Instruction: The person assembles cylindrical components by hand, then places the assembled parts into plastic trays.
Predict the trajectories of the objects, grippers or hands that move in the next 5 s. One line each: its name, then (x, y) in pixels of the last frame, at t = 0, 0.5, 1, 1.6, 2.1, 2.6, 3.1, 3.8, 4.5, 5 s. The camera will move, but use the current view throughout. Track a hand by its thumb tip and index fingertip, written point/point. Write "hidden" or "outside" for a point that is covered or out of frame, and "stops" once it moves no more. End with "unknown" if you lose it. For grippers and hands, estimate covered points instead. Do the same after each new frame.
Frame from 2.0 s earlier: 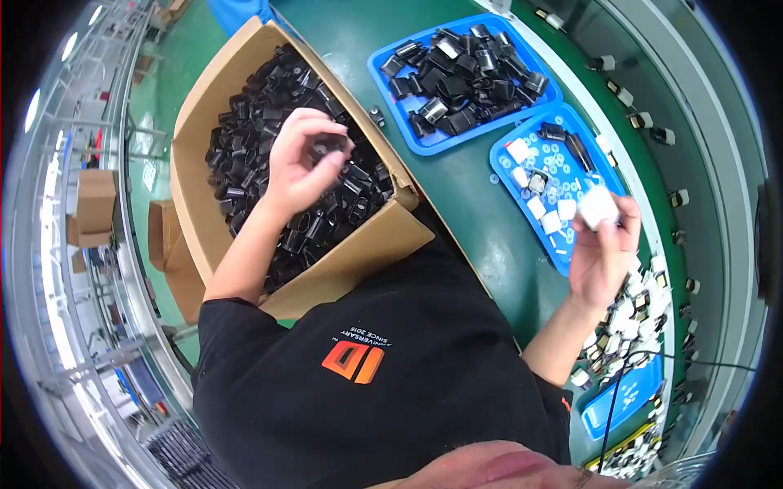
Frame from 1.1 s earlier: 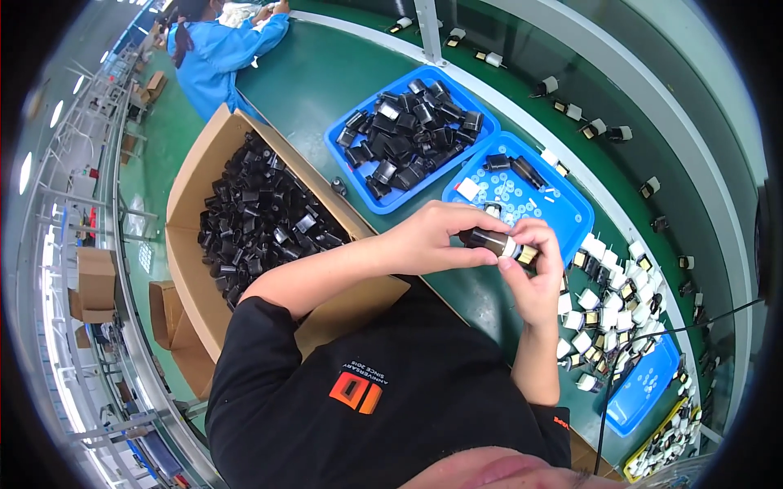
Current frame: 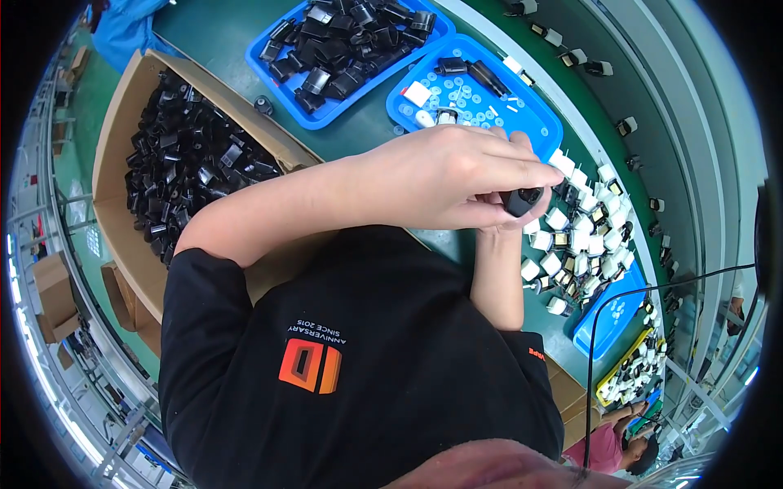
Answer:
black translucent plastic shell: (520, 199) (509, 166) (484, 175) (555, 103) hidden hidden hidden hidden hidden hidden
white core with black and gold base: hidden (496, 123) (481, 130) hidden hidden hidden hidden hidden hidden hidden
black translucent plastic shell: hidden hidden hidden hidden hidden hidden hidden (261, 121) (465, 152) (466, 149)
white core with black and gold base: hidden hidden hidden hidden hidden (612, 72) (560, 123) (533, 150) (516, 172) (507, 160)
left hand: (501, 219)/(554, 180) (489, 206)/(512, 87) (482, 215)/(501, 113) (478, 163)/(455, 56) (230, 114)/(229, 104) (253, 140)/(248, 119) (256, 136)/(253, 124) (299, 116)/(259, 99) (456, 174)/(495, 136) (460, 169)/(487, 131)
right hand: (550, 186)/(517, 149) (490, 196)/(512, 118) (476, 206)/(497, 136) (541, 114)/(552, 82) (596, 97)/(607, 99) (617, 71)/(617, 69) (568, 126)/(567, 108) (542, 161)/(548, 137) (500, 174)/(517, 154) (486, 162)/(508, 139)

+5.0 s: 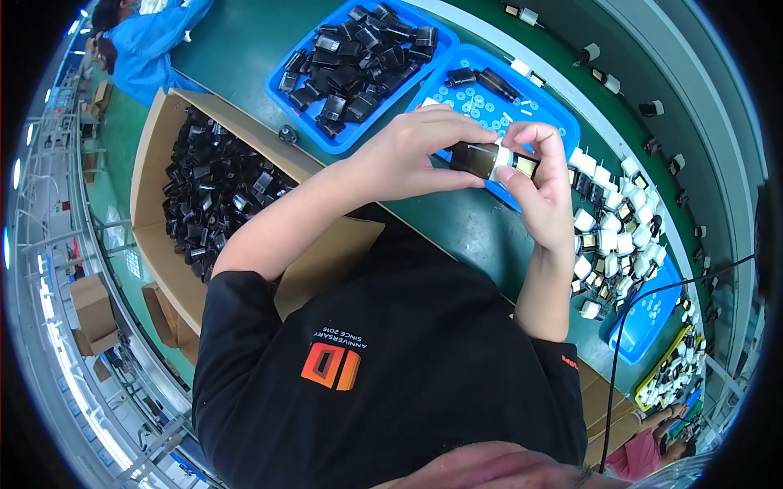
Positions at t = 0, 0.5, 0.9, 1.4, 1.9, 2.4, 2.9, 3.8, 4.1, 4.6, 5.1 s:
black translucent plastic shell: (475, 159) (537, 190) (540, 197) (542, 197) (538, 198) (502, 179) (576, 104) hidden hidden hidden hidden
white core with black and gold base: (516, 165) hidden hidden hidden hidden (493, 133) hidden hidden hidden hidden hidden
black translucent plastic shell: hidden hidden hidden hidden hidden hidden hidden (291, 193) (300, 205) (284, 191) (441, 154)
white core with black and gold base: hidden hidden hidden hidden hidden hidden hidden (635, 65) (619, 97) (461, 170) (508, 163)
left hand: (472, 179)/(493, 139) (526, 218)/(563, 158) (535, 219)/(568, 165) (530, 224)/(564, 170) (522, 222)/(567, 174) (482, 232)/(503, 101) (484, 180)/(457, 66) (293, 198)/(295, 179) (300, 217)/(305, 197) (268, 199)/(286, 169) (433, 176)/(452, 128)
right hand: (496, 169)/(514, 144) (544, 178)/(530, 157) (539, 169)/(524, 149) (552, 183)/(534, 162) (567, 196)/(540, 156) (479, 215)/(508, 129) (550, 119)/(565, 80) (635, 60)/(630, 55) (632, 106)/(609, 90) (454, 192)/(468, 151) (483, 173)/(500, 147)

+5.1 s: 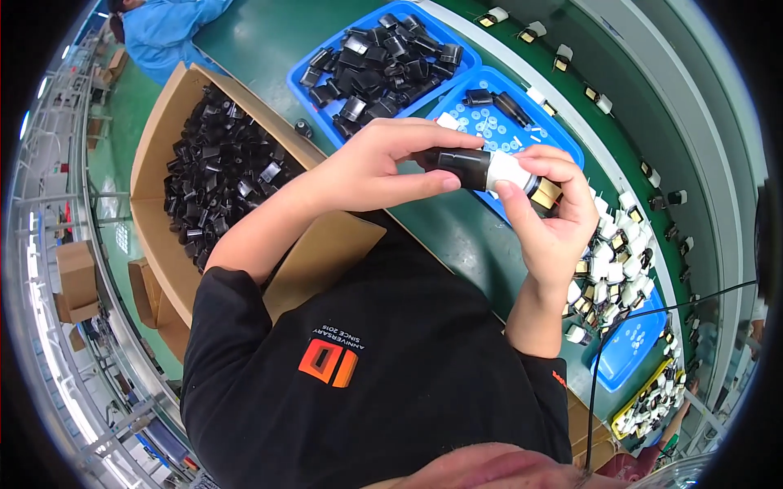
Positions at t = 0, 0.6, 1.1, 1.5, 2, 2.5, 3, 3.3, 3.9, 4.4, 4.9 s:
black translucent plastic shell: (460, 166) (503, 176) (543, 205) (550, 198) (531, 195) (525, 174) (652, 144) hidden hidden hidden hidden
white core with black and gold base: (522, 182) (530, 179) hidden hidden hidden (510, 137) hidden hidden hidden hidden hidden
black translucent plastic shell: hidden hidden hidden hidden hidden hidden hidden hidden hidden (340, 147) (466, 167)
white core with black and gold base: hidden hidden hidden hidden hidden hidden hidden hidden (592, 144) (474, 189) (521, 182)
left hand: (450, 187)/(473, 144) (496, 213)/(529, 151) (540, 228)/(566, 182) (539, 225)/(567, 179) (516, 216)/(562, 162) (500, 220)/(519, 130) (247, 148)/(238, 125) (287, 170)/(289, 154) (291, 159)/(279, 140) (356, 173)/(347, 122) (465, 189)/(493, 147)
right hand: (498, 189)/(517, 167) (527, 192)/(532, 164) (550, 187)/(537, 163) (551, 178)/(527, 148) (512, 207)/(534, 145) (511, 207)/(525, 144) (636, 139)/(650, 139) (631, 131)/(640, 134) (590, 149)/(602, 138) (463, 210)/(477, 173) (505, 186)/(519, 163)

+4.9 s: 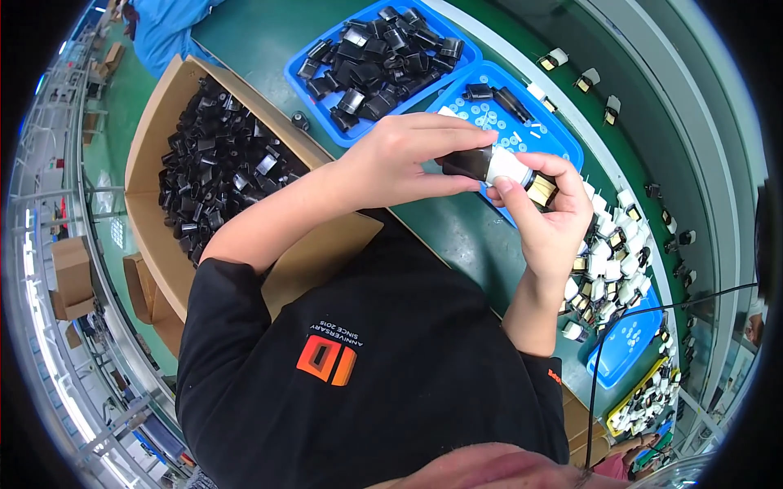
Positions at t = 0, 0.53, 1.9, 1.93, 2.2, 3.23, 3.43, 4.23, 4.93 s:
black translucent plastic shell: (465, 161) (469, 161) (549, 214) (548, 212) (541, 203) (541, 187) (538, 193) (653, 167) hidden
white core with black and gold base: (521, 177) (516, 176) hidden hidden hidden (529, 138) (530, 147) hidden hidden
left hand: (464, 183)/(493, 142) (470, 185)/(492, 141) (538, 224)/(556, 188) (537, 224)/(555, 187) (525, 225)/(555, 186) (518, 165)/(531, 123) (518, 180)/(530, 130) (255, 137)/(248, 115) (297, 176)/(307, 157)
right hand: (505, 181)/(519, 158) (504, 178)/(512, 156) (545, 189)/(529, 166) (547, 191)/(530, 165) (577, 212)/(538, 153) (538, 216)/(538, 142) (526, 222)/(536, 150) (643, 167)/(652, 161) (655, 116)/(658, 111)

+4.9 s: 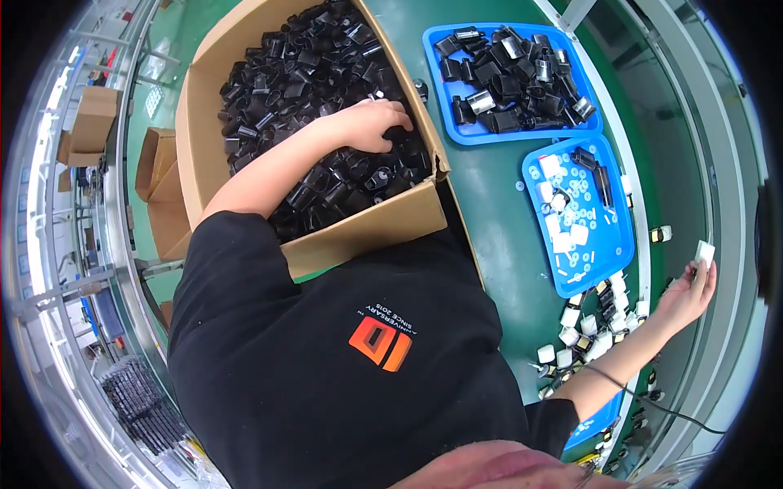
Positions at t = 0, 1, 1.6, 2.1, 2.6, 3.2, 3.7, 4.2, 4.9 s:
black translucent plastic shell: (395, 132) (528, 148) (573, 231) (574, 231) (588, 285) (590, 296) (598, 271) (663, 196) (671, 233)
white core with black and gold base: (701, 260) (592, 260) (608, 271) (601, 259) hidden hidden (616, 237) hidden hidden
left hand: (387, 136)/(405, 124) (499, 185)/(543, 131) (557, 247)/(605, 231) (562, 248)/(604, 230) (588, 306)/(629, 286) (584, 310)/(627, 292) (575, 294)/(638, 224) (567, 203)/(601, 133) (380, 108)/(389, 82)
right hand: (701, 265)/(705, 261) (579, 267)/(603, 253) (596, 266)/(616, 258) (585, 254)/(604, 244) (608, 284)/(604, 261) (615, 311)/(612, 266) (587, 298)/(618, 242) (646, 213)/(669, 200) (629, 328)/(639, 337)

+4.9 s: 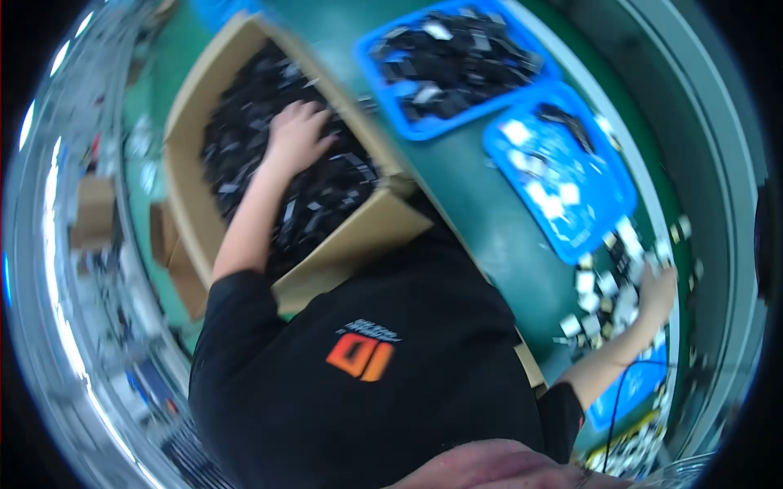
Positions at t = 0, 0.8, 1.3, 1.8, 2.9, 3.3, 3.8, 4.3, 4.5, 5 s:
black translucent plastic shell: (677, 182) (688, 226) stops
black translucent plastic shell: hidden (308, 111) (368, 86) (547, 171) (550, 179) (547, 183) (563, 209) (588, 251) stops
white core with black and gold base: hidden (667, 270) (613, 232) (586, 217) (577, 215) (584, 212) (582, 220) hidden hidden hidden
left hand: (326, 140)/(325, 113) (311, 116)/(308, 101) (353, 93)/(379, 46) (527, 177)/(562, 138) (545, 178)/(567, 151) (548, 200)/(566, 169) (559, 242)/(595, 193) (579, 270)/(623, 237) stops
right hand: (649, 262)/(663, 266) (663, 263)/(675, 266) (636, 235)/(624, 200) (591, 234)/(593, 204) (569, 232)/(585, 203) (566, 217)/(585, 199) (571, 227)/(582, 201) (594, 230)/(585, 213) (600, 239)/(593, 221) (596, 234)/(589, 213)

